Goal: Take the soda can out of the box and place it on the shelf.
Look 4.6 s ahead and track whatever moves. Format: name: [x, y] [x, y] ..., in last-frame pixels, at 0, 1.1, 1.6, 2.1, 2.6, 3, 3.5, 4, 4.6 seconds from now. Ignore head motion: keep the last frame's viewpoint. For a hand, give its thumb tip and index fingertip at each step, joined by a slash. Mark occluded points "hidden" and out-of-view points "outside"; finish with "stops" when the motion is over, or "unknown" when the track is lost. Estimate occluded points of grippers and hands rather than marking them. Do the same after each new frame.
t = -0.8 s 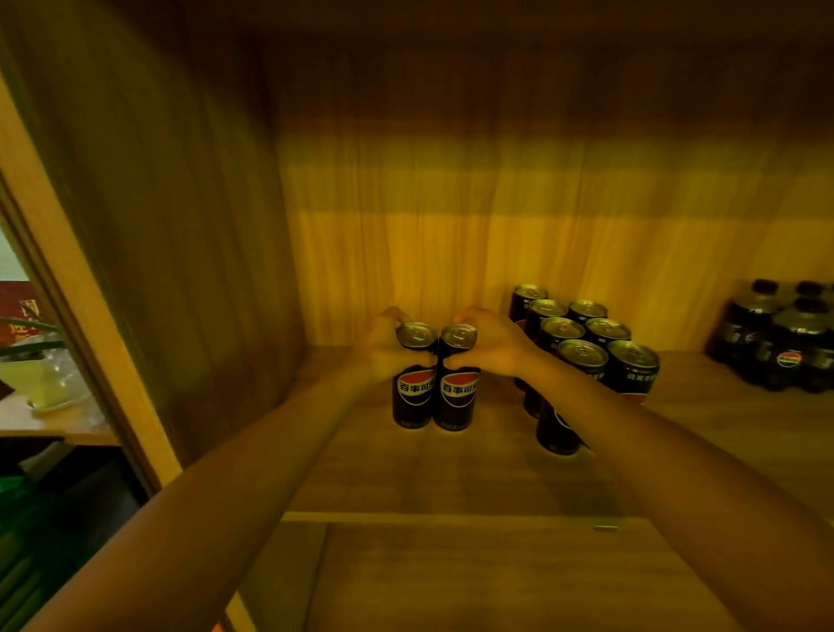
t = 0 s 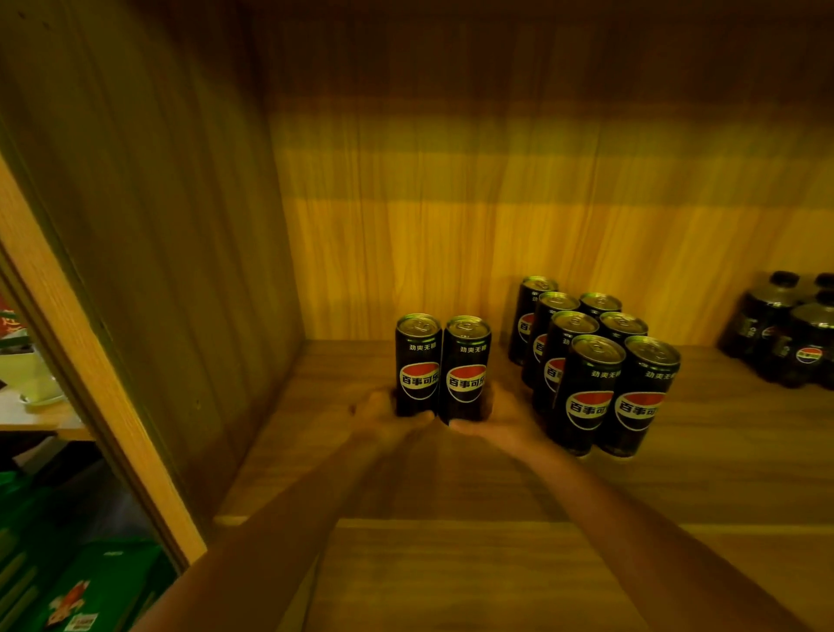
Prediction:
left hand: [434, 418]/[406, 388] [339, 436]/[294, 333] outside outside outside outside outside outside outside/[265, 573]
right hand: [446, 427]/[469, 378] [362, 408]/[387, 311] outside/[196, 498] outside outside outside outside outside outside

